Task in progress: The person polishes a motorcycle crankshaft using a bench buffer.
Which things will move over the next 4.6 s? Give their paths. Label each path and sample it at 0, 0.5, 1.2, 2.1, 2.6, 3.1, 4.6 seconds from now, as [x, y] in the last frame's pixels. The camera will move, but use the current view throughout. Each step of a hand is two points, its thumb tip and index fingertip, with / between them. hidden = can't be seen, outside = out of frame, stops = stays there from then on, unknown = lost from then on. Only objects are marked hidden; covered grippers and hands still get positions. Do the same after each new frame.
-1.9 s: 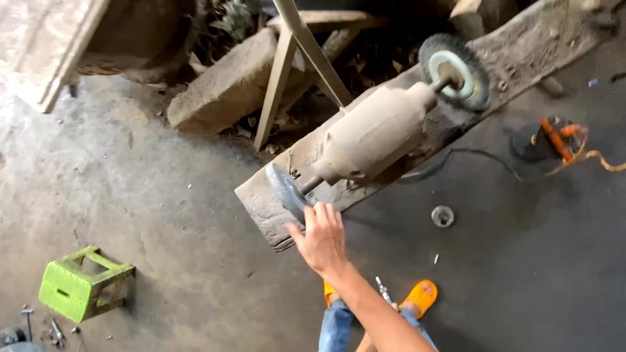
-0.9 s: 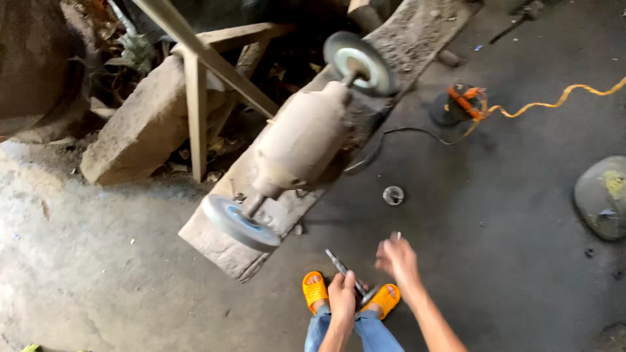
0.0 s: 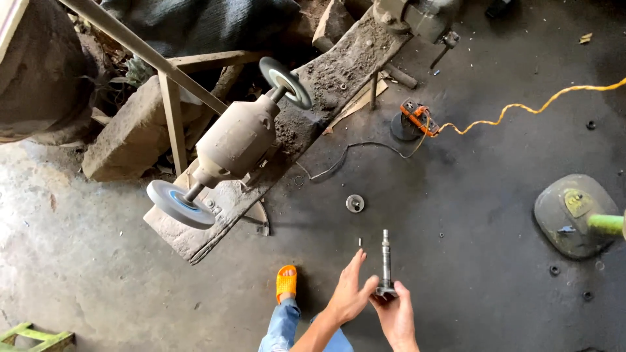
metal crankshaft half: [386, 274] [412, 263] [423, 166] [473, 195] [478, 222] [480, 195] [470, 177]
left hand: [375, 281]/[358, 251] [399, 285]/[397, 270] [411, 184]/[409, 181] [459, 213]/[457, 209] [470, 244]/[471, 227] [460, 211]/[460, 200] [459, 191]/[454, 190]
right hand: [400, 284]/[386, 285] [429, 268]/[408, 270] [434, 165]/[424, 173] [487, 190]/[472, 199] [503, 223]/[490, 230] [497, 193]/[482, 200] [484, 165]/[467, 173]

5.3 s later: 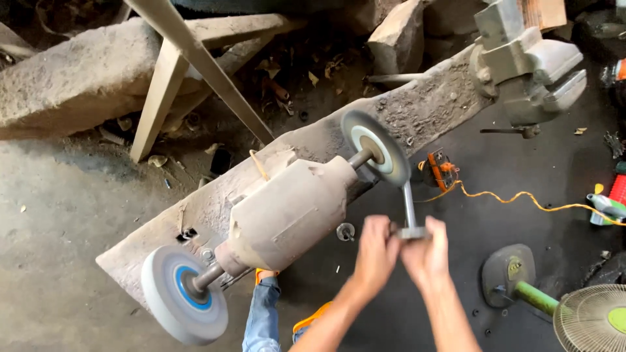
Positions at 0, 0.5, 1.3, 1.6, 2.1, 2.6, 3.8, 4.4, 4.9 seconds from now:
metal crankshaft half: [411, 219] [416, 224] [407, 218] [396, 229] [393, 209] [387, 207] [394, 212] [392, 215] [390, 245]
left hand: [398, 238]/[391, 224] [401, 242]/[407, 232] [388, 235]/[392, 223] [390, 262]/[401, 244] [372, 223]/[372, 214] [371, 224]/[366, 205] [374, 223]/[373, 213] [373, 220]/[368, 217] [370, 269]/[369, 248]
right hand: [431, 221]/[414, 219] [434, 230]/[416, 229] [424, 223]/[404, 222] [417, 239]/[402, 242] [409, 211]/[391, 215] [405, 205]/[390, 208] [412, 210]/[397, 215] [405, 201]/[386, 203] [410, 245]/[387, 241]

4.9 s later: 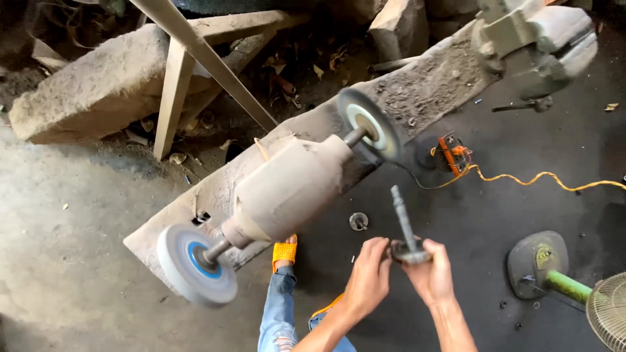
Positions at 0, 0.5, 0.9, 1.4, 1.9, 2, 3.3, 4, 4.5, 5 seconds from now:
metal crankshaft half: [408, 240] [394, 260] [432, 261] [413, 201] [421, 211] [423, 211] [420, 206] [431, 226] [414, 289] [411, 248]
left hand: [387, 260]/[387, 240] [398, 257]/[400, 270] [422, 275]/[408, 274] [400, 223]/[387, 225] [406, 224]/[393, 224] [400, 232]/[395, 227] [396, 226]/[393, 225] [410, 235]/[405, 237] [398, 292]/[402, 283] [397, 244]/[395, 242]
right hand: [428, 241]/[405, 237] [421, 263]/[427, 238] [434, 268]/[442, 256] [416, 216]/[416, 208] [414, 232]/[419, 205] [426, 229]/[428, 212] [426, 226]/[431, 220] [433, 240]/[437, 227] [422, 302]/[413, 289] [416, 249]/[409, 254]

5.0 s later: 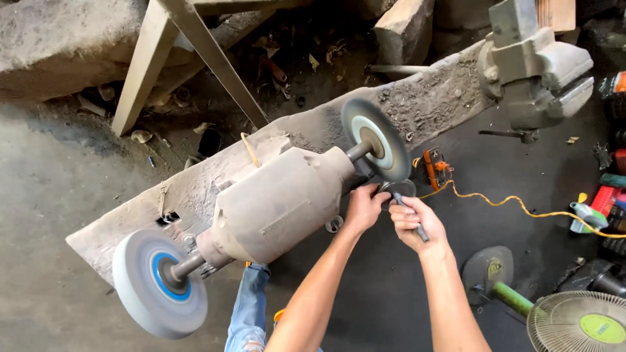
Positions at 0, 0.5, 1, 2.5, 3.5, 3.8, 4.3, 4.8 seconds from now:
metal crankshaft half: [400, 198] [423, 206] [421, 193] [418, 190] [414, 182] [397, 179] [410, 184] [405, 185]
left hand: [386, 194]/[384, 192] [407, 200]/[404, 186] [404, 188]/[398, 173] [402, 188]/[401, 180] [389, 186]/[400, 189] [376, 186]/[390, 186] [391, 199]/[405, 194] [384, 189]/[396, 186]
right hand: [406, 198]/[399, 202] [416, 204]/[413, 215] [416, 194]/[413, 205] [413, 186]/[422, 193] [398, 188]/[405, 176] [387, 186]/[399, 172] [407, 202]/[410, 185] [392, 196]/[396, 186]

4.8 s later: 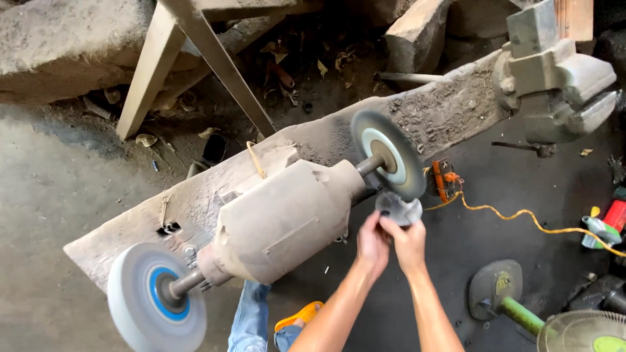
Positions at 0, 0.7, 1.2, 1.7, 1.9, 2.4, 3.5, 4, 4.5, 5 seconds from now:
metal crankshaft half: [398, 208] [398, 212] [389, 196] [382, 218] [382, 204] [396, 213] [390, 253] [371, 213] [369, 227] [301, 255]
left hand: [377, 212]/[389, 209] [385, 220]/[395, 209] [385, 205]/[387, 198] [389, 242]/[382, 218] [386, 225]/[381, 208] [399, 228]/[397, 213] [364, 225]/[377, 245] [348, 212]/[362, 210] [345, 222]/[361, 218] [284, 267]/[293, 258]
right hand: [386, 220]/[389, 210] [412, 229]/[403, 206] [412, 188]/[393, 179] [394, 227]/[386, 211] [392, 210]/[386, 198] [411, 214]/[404, 202] [411, 256]/[390, 238] [357, 222]/[363, 213] [357, 239]/[364, 225] [304, 258]/[300, 253]

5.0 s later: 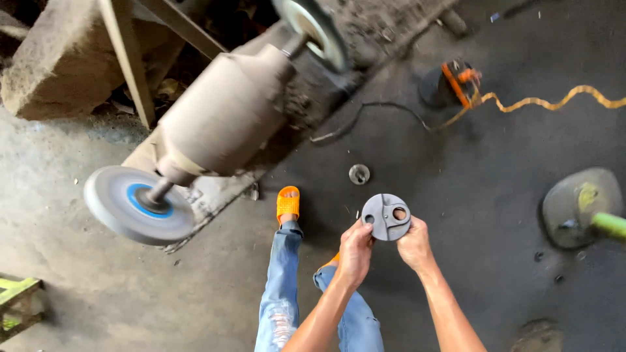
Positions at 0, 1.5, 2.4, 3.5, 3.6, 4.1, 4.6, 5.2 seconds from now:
metal crankshaft half: [385, 217] [368, 250] [411, 185] [428, 178] [428, 176] [444, 207] [442, 190] [440, 200]
left hand: [369, 226]/[377, 219] [371, 241]/[365, 244] [395, 195]/[394, 191] [410, 186]/[409, 184] [412, 184]/[410, 182] [422, 228]/[427, 213] [423, 199]/[419, 193] [421, 221]/[425, 199]
right hand: [389, 221]/[384, 217] [391, 260]/[378, 246] [427, 175]/[410, 182] [449, 166]/[430, 169] [448, 162]/[429, 164] [465, 207]/[443, 210] [462, 176]/[444, 179] [463, 196]/[449, 199]

